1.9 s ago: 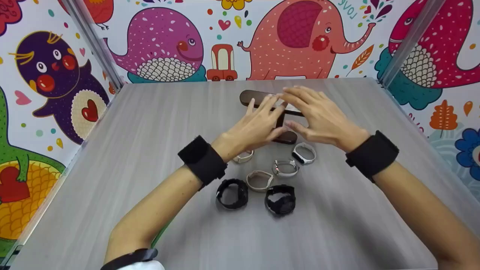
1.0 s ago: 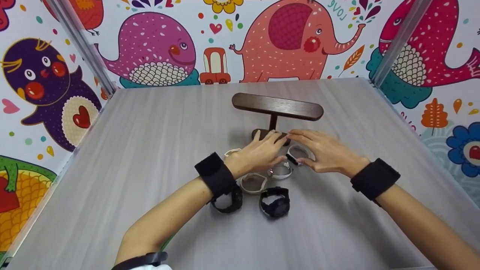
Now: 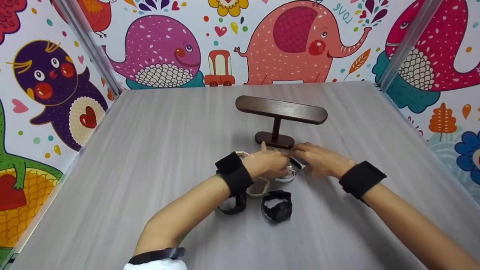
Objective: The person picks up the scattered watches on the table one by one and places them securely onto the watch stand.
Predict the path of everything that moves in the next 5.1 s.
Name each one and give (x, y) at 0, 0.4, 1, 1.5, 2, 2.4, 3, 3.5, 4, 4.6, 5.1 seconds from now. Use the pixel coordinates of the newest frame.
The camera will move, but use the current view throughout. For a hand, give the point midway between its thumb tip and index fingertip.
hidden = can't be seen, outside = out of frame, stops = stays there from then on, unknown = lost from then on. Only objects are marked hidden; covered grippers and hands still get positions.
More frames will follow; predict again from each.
white fitness band with black screen: (298, 162) (295, 162) (312, 146) (329, 130) (331, 120) (325, 116) (319, 115) (310, 114) (292, 111) (285, 110) (286, 110)
left hand: (287, 174) (292, 155) (289, 127) (263, 111) (252, 107) (253, 108) (252, 108) (249, 108) (250, 108) stops
right hand: (298, 164) (297, 163) (311, 151) (326, 136) (327, 124) (321, 119) (316, 120) (307, 118) (291, 115) (284, 114) (283, 114)

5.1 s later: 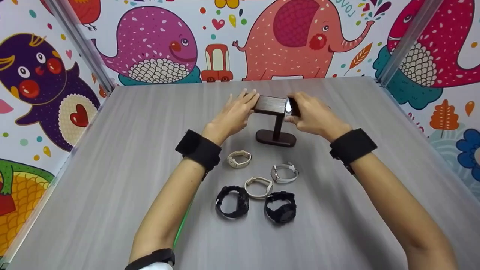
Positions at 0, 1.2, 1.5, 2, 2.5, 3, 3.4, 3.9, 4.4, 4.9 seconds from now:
black sports watch: (233, 202) (233, 202) (235, 204) (236, 199) (248, 179) (261, 175) (270, 167) (309, 147) (340, 126) (332, 113)
left hand: (255, 106) (243, 200) (236, 207) (237, 204) (246, 182) (260, 177) (265, 171) (254, 141) (247, 111) (253, 103)
right hand: (286, 112) (249, 191) (246, 204) (240, 202) (247, 182) (258, 178) (266, 170) (304, 150) (335, 129) (327, 116)

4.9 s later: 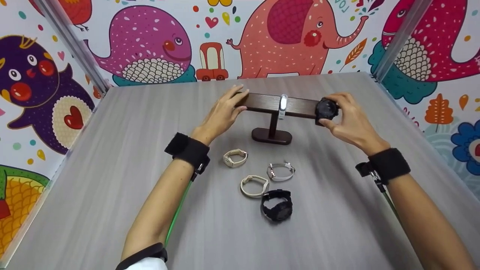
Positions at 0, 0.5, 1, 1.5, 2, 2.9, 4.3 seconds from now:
black sports watch: (326, 110) (322, 110) (310, 108) (299, 107) stops
left hand: (248, 101) (248, 103) (248, 103) (248, 103) (247, 104) (268, 127) (270, 181)
right hand: (322, 113) (318, 112) (306, 111) (295, 109) (293, 108) (282, 139) (284, 182)

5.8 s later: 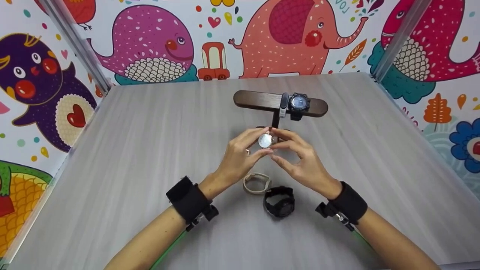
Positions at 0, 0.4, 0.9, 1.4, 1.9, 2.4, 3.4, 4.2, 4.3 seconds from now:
round-faced watch with white strap: (265, 140) (241, 127) (224, 102) (234, 94) (239, 95) (241, 96) (262, 98) (274, 100) (275, 100)
left hand: (269, 143) (243, 130) (227, 104) (239, 96) (244, 98) (245, 99) (266, 102) (278, 104) (279, 105)
right hand: (272, 157) (300, 140) (322, 117) (317, 110) stops

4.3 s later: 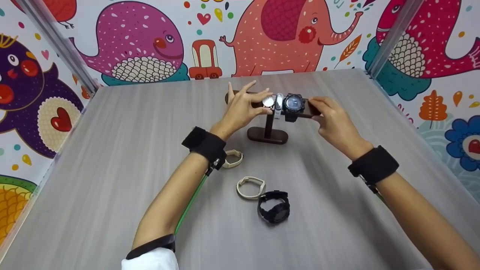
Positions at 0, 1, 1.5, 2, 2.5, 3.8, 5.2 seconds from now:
black sports watch: (274, 207) (274, 207) (274, 207) (274, 207) (278, 212) (277, 181) (238, 136)
left hand: (272, 106) (280, 116) (283, 176) (279, 209) (282, 214) (281, 186) (238, 141)
right hand: (312, 112) (313, 113) (311, 148) (301, 188) (290, 212) (291, 182) (302, 132)

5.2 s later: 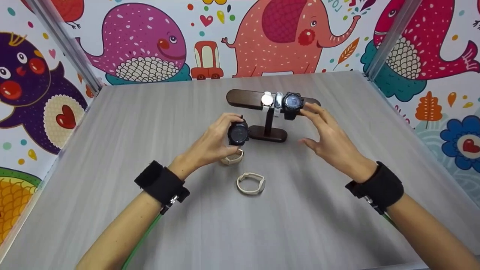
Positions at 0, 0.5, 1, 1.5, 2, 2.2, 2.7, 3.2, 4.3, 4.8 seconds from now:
black sports watch: (239, 133) (229, 120) (219, 108) (220, 99) (225, 99) (225, 98) (229, 97) (236, 97) (252, 99) (253, 99)
left hand: (239, 138) (229, 123) (221, 111) (223, 104) (228, 104) (229, 103) (233, 103) (239, 102) (254, 103) (254, 102)
right hand: (301, 129) (309, 122) (309, 116) (310, 112) stops

